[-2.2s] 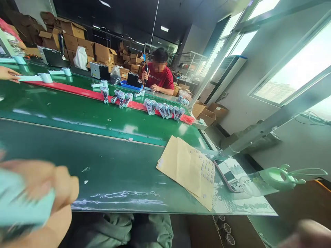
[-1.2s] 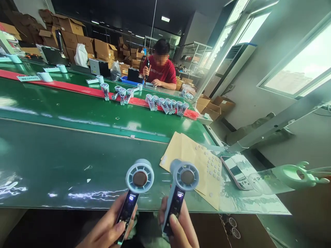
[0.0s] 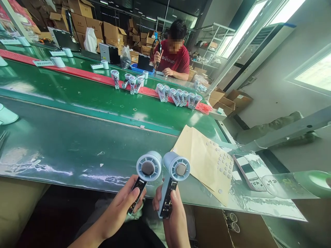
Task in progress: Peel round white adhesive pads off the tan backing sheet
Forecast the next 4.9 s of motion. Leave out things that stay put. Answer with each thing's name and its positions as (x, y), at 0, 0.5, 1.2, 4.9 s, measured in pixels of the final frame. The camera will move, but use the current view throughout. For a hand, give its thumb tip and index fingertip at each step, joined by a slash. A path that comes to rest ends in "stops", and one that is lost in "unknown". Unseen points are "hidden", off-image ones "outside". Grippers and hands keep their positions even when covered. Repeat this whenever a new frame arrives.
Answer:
light blue handheld fan: (144, 179) (141, 175) (147, 155) hidden
light blue handheld fan: (173, 180) (171, 177) (166, 155) hidden
left hand: (139, 186)/(147, 182) (136, 182)/(143, 187) (146, 159)/(146, 169) (152, 148)/(154, 153)
right hand: (173, 189)/(163, 191) (170, 186)/(160, 191) (157, 173)/(159, 162) (218, 167)/(218, 166)

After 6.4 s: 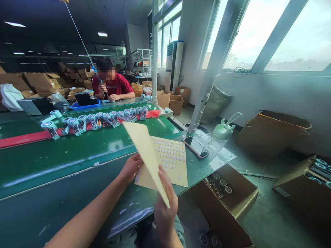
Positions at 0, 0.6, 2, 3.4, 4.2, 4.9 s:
folded tan backing sheet, nearly empty: (146, 158) (143, 178) (142, 184) (142, 184) (138, 187) (139, 190)
left hand: (145, 156)/(147, 157) (121, 187)/(124, 178) (114, 198)/(117, 191) (155, 158)/(154, 159) (151, 146)/(152, 145) (159, 160)/(159, 163)
right hand: (159, 185)/(160, 172) (170, 161)/(168, 156) (158, 159)/(156, 159) (164, 156)/(163, 156) (165, 159)/(163, 161) (157, 146)/(157, 143)

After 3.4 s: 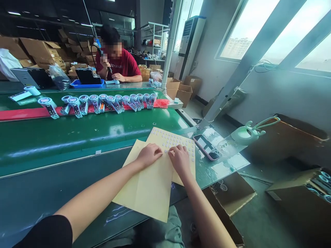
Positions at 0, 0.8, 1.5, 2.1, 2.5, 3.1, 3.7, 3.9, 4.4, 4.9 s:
folded tan backing sheet, nearly empty: (147, 181) (142, 183) (142, 186) (145, 182) (143, 181) (150, 179) stops
left hand: (162, 154)/(160, 155) (158, 140)/(158, 139) (166, 157)/(165, 159) (161, 143)/(158, 144) (158, 139)/(154, 140) (120, 198)/(125, 195) (115, 209)/(118, 206) (114, 209)/(117, 207) (116, 206)/(118, 202) (116, 206)/(117, 206)
right hand: (171, 152)/(170, 152) (171, 156)/(169, 157) (163, 139)/(164, 136) (165, 166)/(164, 161) (156, 184)/(154, 178) (136, 198)/(130, 196) (123, 196)/(120, 198) (124, 197)/(121, 200) (124, 195)/(120, 196) (125, 195)/(121, 194)

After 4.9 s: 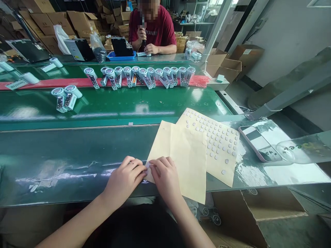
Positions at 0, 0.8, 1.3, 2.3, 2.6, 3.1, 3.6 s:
folded tan backing sheet, nearly empty: (178, 160) (179, 166) stops
left hand: (145, 172)/(145, 171) (174, 133)/(172, 130) (180, 120)/(178, 119) (146, 181)/(147, 181) (145, 183)/(149, 181) (147, 179)/(147, 181) (146, 182)/(148, 182)
right hand: (153, 164)/(149, 163) (152, 172)/(149, 168) (157, 175)/(151, 172) (167, 167)/(162, 165) (166, 168)/(160, 167) stops

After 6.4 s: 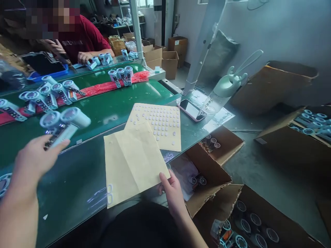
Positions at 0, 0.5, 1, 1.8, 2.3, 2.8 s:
folded tan backing sheet, nearly empty: (133, 163) (133, 169) (192, 202) (163, 213) (187, 221) outside
right hand: (161, 171)/(158, 173) (159, 183)/(156, 184) (241, 240)/(231, 217) (169, 223)/(167, 199) (213, 229)/(209, 219) outside

